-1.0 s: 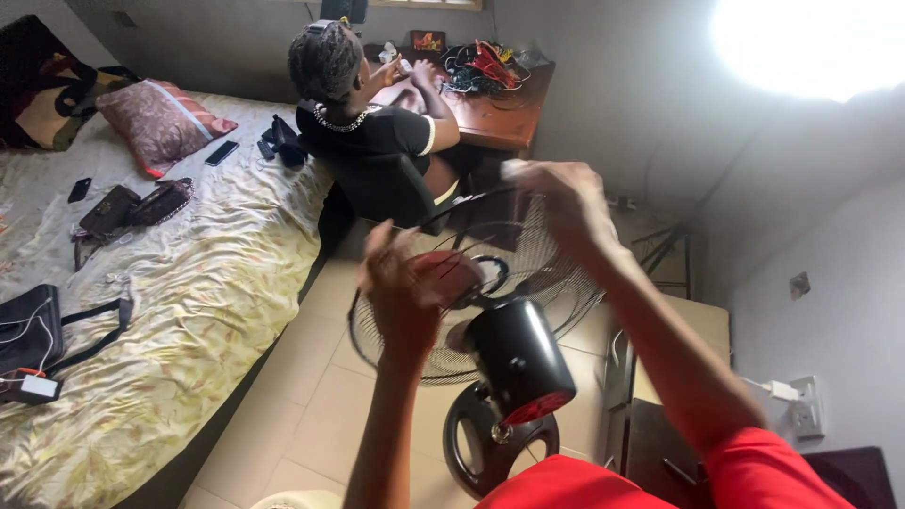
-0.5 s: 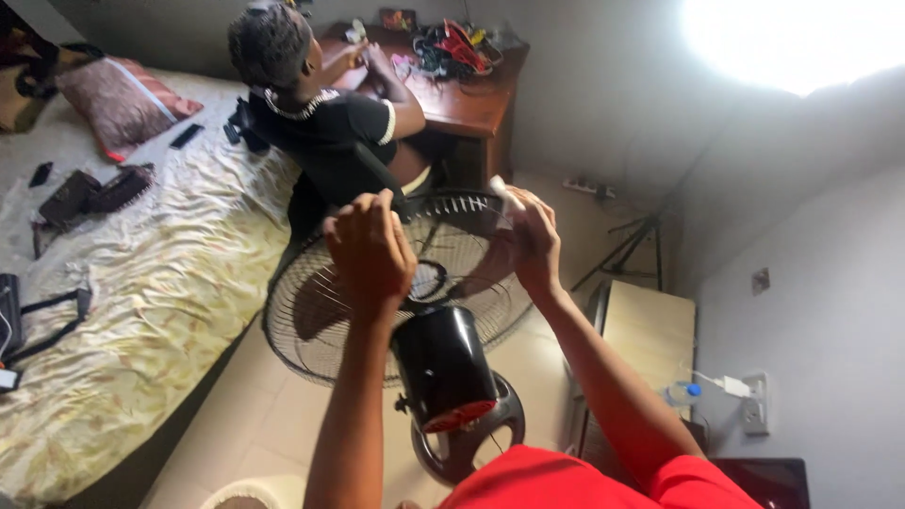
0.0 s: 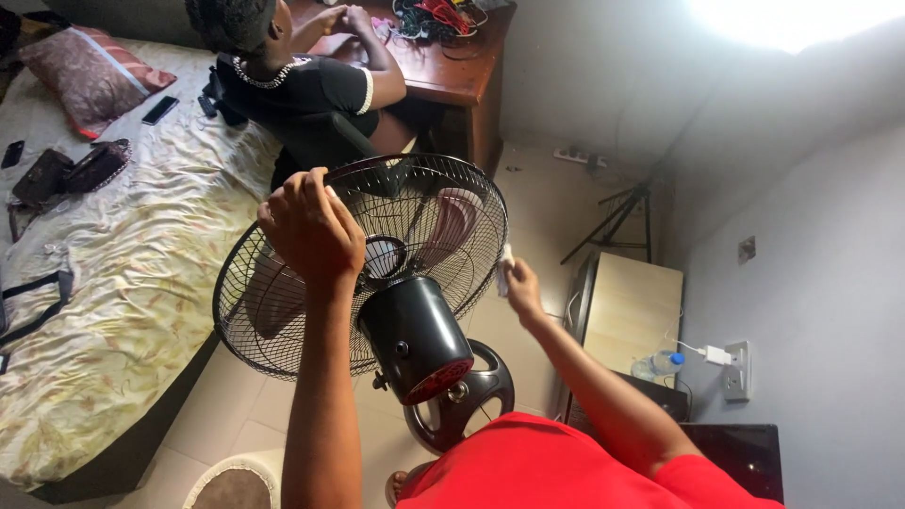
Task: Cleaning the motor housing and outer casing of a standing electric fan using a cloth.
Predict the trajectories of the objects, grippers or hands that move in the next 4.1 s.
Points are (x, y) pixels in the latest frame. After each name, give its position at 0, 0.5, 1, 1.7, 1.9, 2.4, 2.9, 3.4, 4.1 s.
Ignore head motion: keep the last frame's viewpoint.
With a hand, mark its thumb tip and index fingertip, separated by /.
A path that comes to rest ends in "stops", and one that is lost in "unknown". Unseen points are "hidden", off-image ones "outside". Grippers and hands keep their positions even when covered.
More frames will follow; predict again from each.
white cleaning cloth: (503, 269) (490, 226) (423, 277) (427, 285) (425, 287) (419, 282) (462, 293) (458, 328) (508, 345)
black standing electric fan: (400, 290) (394, 295) (383, 298) (394, 295) (395, 290) (392, 290) (401, 292) (401, 291) (409, 287)
left hand: (329, 189)/(320, 168) (335, 190)/(320, 165) (326, 186)/(303, 161) (398, 317)/(407, 293) (421, 319)/(401, 288) (413, 320)/(385, 287) (399, 319)/(376, 298) (394, 326)/(410, 317) (392, 362)/(392, 357)
right hand: (509, 268)/(502, 261) (512, 227)/(513, 220) (434, 295)/(428, 282) (437, 296)/(439, 277) (433, 304)/(417, 286) (412, 314)/(397, 304) (475, 304)/(462, 291) (445, 377)/(426, 356) (537, 345)/(529, 327)

